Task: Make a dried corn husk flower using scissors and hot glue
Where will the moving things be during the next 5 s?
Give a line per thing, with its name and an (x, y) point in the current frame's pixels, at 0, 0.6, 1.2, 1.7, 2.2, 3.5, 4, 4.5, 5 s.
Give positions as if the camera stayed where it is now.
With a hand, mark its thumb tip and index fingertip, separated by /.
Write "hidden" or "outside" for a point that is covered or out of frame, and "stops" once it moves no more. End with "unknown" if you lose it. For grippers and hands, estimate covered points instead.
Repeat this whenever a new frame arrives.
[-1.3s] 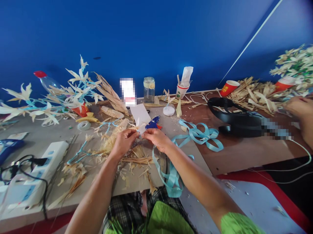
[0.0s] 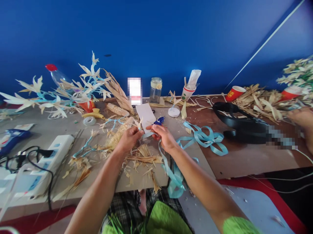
small husk flower with blue-wrapped stem: (139, 126) (141, 128) (140, 128) (138, 128) (137, 126) (134, 125) (134, 125) (135, 124) (133, 123)
light blue ribbon: (173, 177) (174, 177) (175, 177) (175, 177) (177, 177) stops
white paper sheet: (146, 115) (146, 115) (146, 115) (146, 115) (146, 115) (144, 117) (158, 121) (154, 121) (152, 118)
left hand: (146, 132)/(139, 137) (148, 132)/(140, 136) (147, 133)/(142, 137) (145, 133)/(140, 136) (142, 132)/(140, 133) (140, 132)/(140, 132) stops
right hand: (153, 127)/(147, 131) (154, 126)/(150, 128) (158, 122)/(153, 126) (165, 119)/(164, 120) (172, 116)/(170, 116) (142, 115)/(146, 105) (150, 112)/(151, 111) (143, 117)/(143, 112) (146, 101)/(145, 102)

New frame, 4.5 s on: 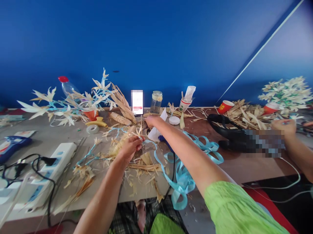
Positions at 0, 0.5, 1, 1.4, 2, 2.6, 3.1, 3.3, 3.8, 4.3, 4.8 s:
light blue ribbon: (180, 183) (180, 182) (182, 181) (182, 181) (182, 181) (182, 182) (180, 188) (179, 189) (178, 188) (181, 185) (180, 185)
white paper sheet: (156, 131) (164, 124) stops
black-handled scissors: hidden (141, 118) (163, 129) (164, 130) (166, 131) (165, 120) (150, 137) (150, 139) (147, 137) (162, 127) (158, 133)
left hand: (144, 141)/(144, 140) (143, 139)/(141, 140) (141, 137)/(137, 139) (143, 137)/(141, 139) (143, 137)/(141, 139) (144, 138)/(141, 139) (144, 138)/(144, 138) (144, 138)/(144, 138) (146, 138)/(146, 139) (142, 136)/(141, 137) (138, 135)/(136, 136)
right hand: (144, 126)/(144, 121) (149, 111)/(147, 112) (159, 122)/(163, 124) (168, 135)/(173, 134) (179, 136)/(178, 136) (174, 125)/(176, 132) (156, 133)/(153, 130) (155, 135)/(152, 130) (151, 139)/(149, 133) (162, 129)/(159, 128) (157, 139)/(156, 124)

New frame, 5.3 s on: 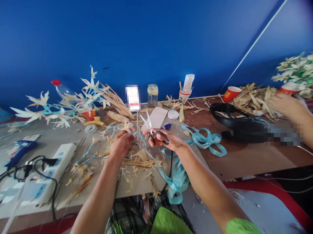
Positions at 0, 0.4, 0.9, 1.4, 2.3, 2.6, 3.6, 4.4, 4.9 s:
black-handled scissors: (151, 131) (149, 140) (149, 141) (149, 141) (146, 140) (145, 140) (142, 141) stops
right hand: (156, 135)/(145, 135) (150, 148)/(147, 148) (149, 149)/(149, 148) (150, 149)/(149, 149) (147, 147)/(144, 147) (146, 148)/(142, 146) (141, 150)/(143, 149) stops

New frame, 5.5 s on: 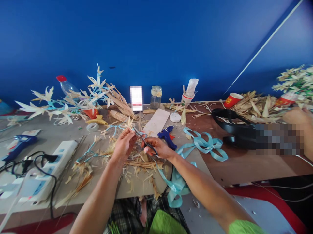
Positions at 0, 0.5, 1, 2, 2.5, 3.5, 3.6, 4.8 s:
small husk flower with blue-wrapped stem: (130, 124) (130, 123) (127, 122) (125, 122) (130, 123) (151, 130) (150, 130) hidden
black-handled scissors: (145, 141) (145, 143) (155, 130) (148, 141) (148, 142) (148, 148) stops
left hand: (136, 132)/(135, 134) (135, 131)/(133, 133) (133, 130)/(133, 131) (132, 130)/(130, 132) (133, 129)/(133, 130) (148, 138)/(147, 142) (149, 139)/(147, 144) (148, 140)/(145, 146)
right hand: (144, 151)/(143, 149) (141, 151)/(142, 148) (152, 132)/(150, 134) (148, 147)/(150, 134) (150, 147)/(151, 143) (151, 134)/(153, 136) (151, 134)/(153, 136) unknown

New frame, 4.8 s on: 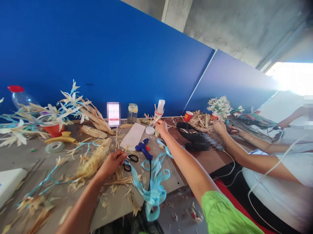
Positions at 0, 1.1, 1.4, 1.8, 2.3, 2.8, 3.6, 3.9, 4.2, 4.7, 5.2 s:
blue branched stem with husk buds: (87, 146) (87, 146) (87, 146) (87, 146) (88, 145) (77, 139) (119, 138) (135, 196) (133, 224) hidden hidden
short corn husk piece: hidden hidden hidden (119, 172) (119, 172) (119, 172) (119, 172) (119, 172) (119, 172) (116, 162) (122, 145)
left hand: (127, 154)/(124, 161) (129, 156)/(128, 160) (128, 155)/(129, 158) (111, 145)/(112, 144) (93, 145)/(88, 141) (85, 145)/(79, 139) (109, 146)/(111, 142) (96, 141)/(99, 139) (109, 143)/(110, 144) (107, 143)/(109, 144) (123, 149)/(122, 149)

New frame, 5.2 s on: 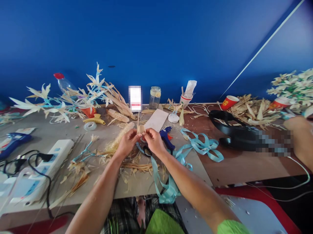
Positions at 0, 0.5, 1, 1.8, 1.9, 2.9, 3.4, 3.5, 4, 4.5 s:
short corn husk piece: (141, 131) (132, 126) (124, 123) hidden hidden hidden hidden hidden hidden hidden
long dried corn husk: (138, 167) (138, 167) (135, 150) (149, 130) (149, 129) (144, 125) (146, 123) (145, 123) (144, 124) (138, 127)
left hand: (142, 134)/(141, 134) (131, 129)/(130, 130) (123, 126)/(121, 125) (139, 135)/(142, 132) (144, 137)/(147, 136) (140, 134)/(137, 135) (144, 135)/(141, 135) (145, 136)/(143, 135) (144, 136)/(141, 135) (140, 134)/(137, 136)
right hand: (143, 133)/(143, 135) (138, 141)/(141, 145) (141, 146)/(143, 149) (151, 125)/(151, 128) (151, 125)/(150, 128) (144, 133)/(145, 135) (145, 131)/(147, 136) (144, 131)/(146, 136) (144, 132)/(145, 136) (145, 136)/(146, 141)

